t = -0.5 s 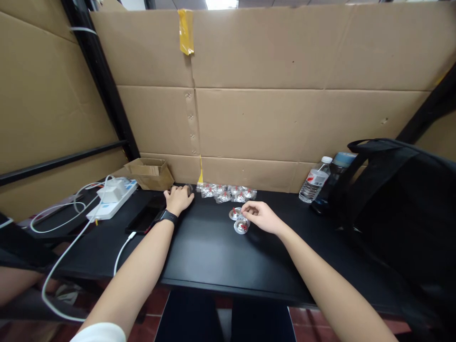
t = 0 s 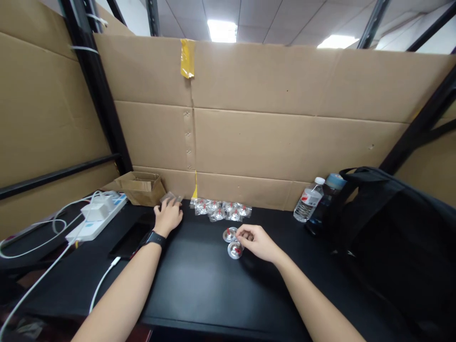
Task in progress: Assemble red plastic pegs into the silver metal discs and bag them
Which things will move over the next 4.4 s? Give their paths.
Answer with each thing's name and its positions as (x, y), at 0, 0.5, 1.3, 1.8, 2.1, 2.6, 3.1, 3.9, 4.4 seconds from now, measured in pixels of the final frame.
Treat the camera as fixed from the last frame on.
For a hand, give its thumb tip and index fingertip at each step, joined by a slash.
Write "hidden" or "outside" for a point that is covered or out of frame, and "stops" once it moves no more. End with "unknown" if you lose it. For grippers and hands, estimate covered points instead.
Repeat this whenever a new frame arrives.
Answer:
small clear plastic bag: (216, 215) (217, 213) (214, 224) (221, 228) (236, 239) (236, 225) (233, 226) (234, 223) (167, 196)
silver disc with red peg: hidden hidden (215, 211) (233, 213) (240, 229) (235, 219) (229, 226) (225, 226) (225, 226)
left hand: (179, 211)/(181, 206) (218, 224)/(224, 215) (212, 218)/(216, 218) (219, 215)/(219, 220) (236, 229)/(237, 232) (228, 227)/(230, 229) (223, 218)/(225, 218) (227, 232)/(232, 235) (166, 192)/(169, 188)
right hand: (238, 239)/(236, 241) (243, 231)/(241, 234) (247, 227)/(245, 230) (249, 230)/(245, 231) (240, 231)/(238, 232) (244, 221)/(244, 222) (242, 223)/(244, 219) (241, 226)/(243, 218) (245, 223)/(249, 213)

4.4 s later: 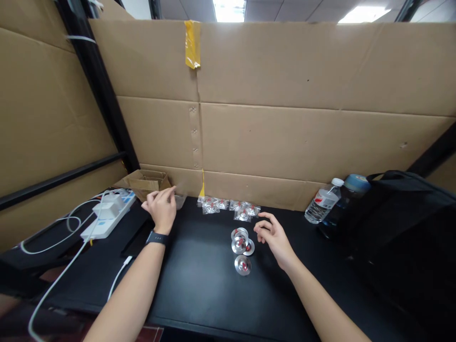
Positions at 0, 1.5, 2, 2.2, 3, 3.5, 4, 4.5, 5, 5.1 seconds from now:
small clear plastic bag: (211, 207) (240, 237) (241, 238) (246, 235) (190, 192) (178, 200) stops
small clear plastic bag: (243, 215) (243, 215) (243, 215) (243, 215) (243, 215) (243, 215) (248, 221) (261, 221) (255, 255) (255, 256)
silver disc with red peg: hidden (250, 241) (247, 241) (251, 241) (237, 238) stops
silver disc with red peg: hidden hidden hidden hidden hidden hidden (248, 222) (261, 221) (252, 254) (251, 255)
left hand: (174, 193)/(176, 188) (237, 229)/(241, 227) (239, 233)/(241, 220) (243, 236)/(245, 227) (191, 198)/(181, 191) (177, 200)/(172, 205) (220, 225)/(222, 222) (225, 231)/(230, 228) (242, 252)/(245, 250) (241, 254)/(243, 251)
right hand: (255, 228)/(259, 217) (246, 236)/(244, 226) (246, 235)/(247, 231) (252, 227)/(253, 224) (251, 229)/(249, 226) (248, 228)/(243, 222) (253, 231)/(247, 218) (261, 224)/(260, 220) (251, 238)/(250, 235) (253, 250)/(250, 241)

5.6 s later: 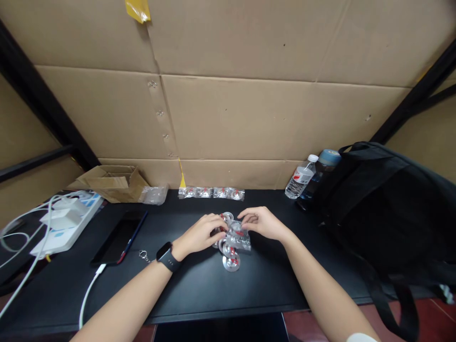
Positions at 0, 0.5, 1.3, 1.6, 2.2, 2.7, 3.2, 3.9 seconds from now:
small clear plastic bag: (239, 237) (229, 226) (229, 210) (220, 205) (157, 191) stops
small clear plastic bag: (237, 195) (237, 195) (237, 195) (237, 195) (237, 195) (236, 194) (238, 201) (230, 213)
silver disc with red peg: hidden hidden hidden hidden (235, 194) (235, 194) (239, 201) (229, 215)
left hand: (225, 234)/(229, 232) (223, 221)/(221, 211) (224, 231)/(227, 214) (216, 217)/(223, 216) (156, 196)/(152, 186) (165, 199)/(159, 186) (191, 206)/(196, 205) (219, 223)/(228, 212)
right hand: (241, 228)/(237, 221) (234, 218)/(231, 214) (234, 212)/(238, 200) (230, 211)/(231, 201) (235, 215)/(233, 206) (233, 211)/(231, 200) (241, 214)/(237, 201) (238, 209)/(234, 207)

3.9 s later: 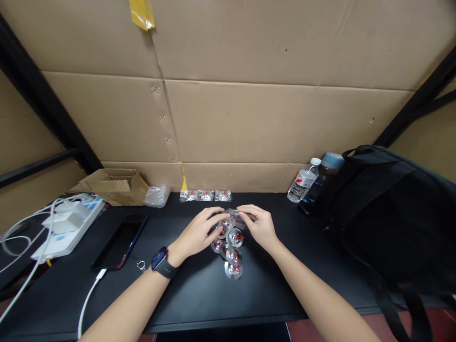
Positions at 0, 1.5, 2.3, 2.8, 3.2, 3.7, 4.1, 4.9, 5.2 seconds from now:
small clear plastic bag: (232, 218) (226, 224) (223, 222) (231, 227) (233, 223) (147, 189) (155, 192) (160, 194) (158, 195)
silver disc with red peg: (232, 219) (225, 227) (219, 221) (212, 222) stops
left hand: (221, 227)/(231, 216) (222, 221)/(218, 210) (225, 234)/(237, 234) (228, 244)/(241, 253) (223, 237)/(238, 241) (153, 195)/(155, 186) (158, 194)/(153, 185) (170, 199)/(159, 187) (167, 204)/(152, 190)
right hand: (241, 213)/(237, 211) (232, 225)/(235, 212) (233, 222)/(233, 216) (227, 231)/(227, 218) (240, 213)/(240, 210) (239, 216)/(239, 215) (235, 220)/(235, 222) (234, 223)/(233, 225) (233, 225)/(233, 226)

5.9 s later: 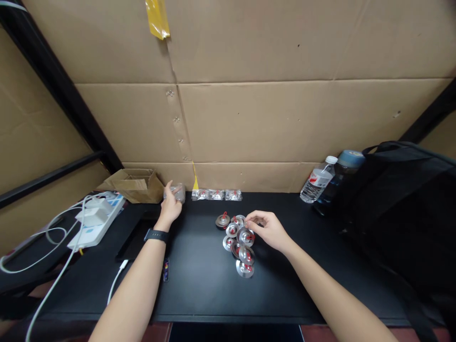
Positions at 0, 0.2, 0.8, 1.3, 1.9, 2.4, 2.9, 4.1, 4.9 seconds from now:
small clear plastic bag: (233, 195) (233, 195) (233, 195) (233, 195) (231, 195) (235, 196) (240, 204) (254, 198) (251, 201)
small clear plastic bag: (216, 195) (216, 195) (216, 195) (216, 195) (216, 195) (216, 195) (216, 195) (223, 203) (229, 204)
silver disc with red peg: hidden hidden (233, 195) (233, 195) (231, 195) (234, 196) (241, 202) (248, 215) (248, 215)
silver disc with red peg: hidden hidden (216, 195) (216, 195) (216, 195) (216, 195) (216, 195) (225, 202) (230, 211)
left hand: (178, 202)/(173, 181) (179, 203)/(174, 183) (185, 202)/(178, 186) (179, 203)/(179, 190) (182, 202)/(173, 185) (212, 218)/(217, 212) (213, 215)/(218, 212) (225, 199)/(227, 198) (231, 199)/(236, 194)
right hand: (245, 223)/(245, 224) (245, 223)/(245, 224) (244, 224)/(243, 225) (244, 225)/(243, 226) (240, 206)/(233, 200) (236, 201)/(231, 198) (245, 199)/(238, 198) (267, 192)/(252, 187) (262, 194)/(248, 190)

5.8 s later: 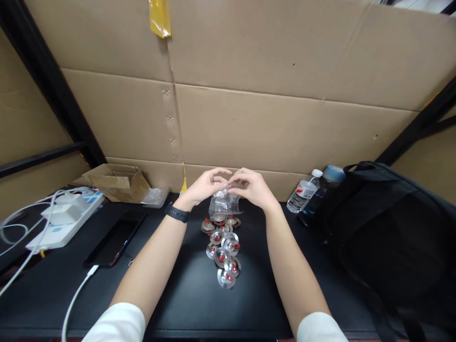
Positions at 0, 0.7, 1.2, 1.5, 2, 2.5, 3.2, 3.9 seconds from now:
small clear plastic bag: (226, 201) (239, 187) (239, 180) (241, 178) (238, 177) (242, 173) (222, 167) (158, 191)
small clear plastic bag: (219, 204) (237, 188) (237, 181) (239, 179) (238, 178) (241, 174) (221, 167) (157, 191)
left hand: (231, 185)/(232, 175) (238, 190)/(234, 168) (237, 184)/(233, 163) (236, 182)/(232, 160) (238, 181)/(225, 163) (232, 175)/(237, 182) (213, 175)/(220, 174) (176, 187)/(166, 191)
right hand: (228, 191)/(229, 185) (242, 179)/(246, 161) (244, 178)/(246, 156) (244, 187)/(240, 174) (246, 182)/(256, 165) (247, 175)/(244, 165) (240, 182)/(237, 165) (239, 185)/(235, 171)

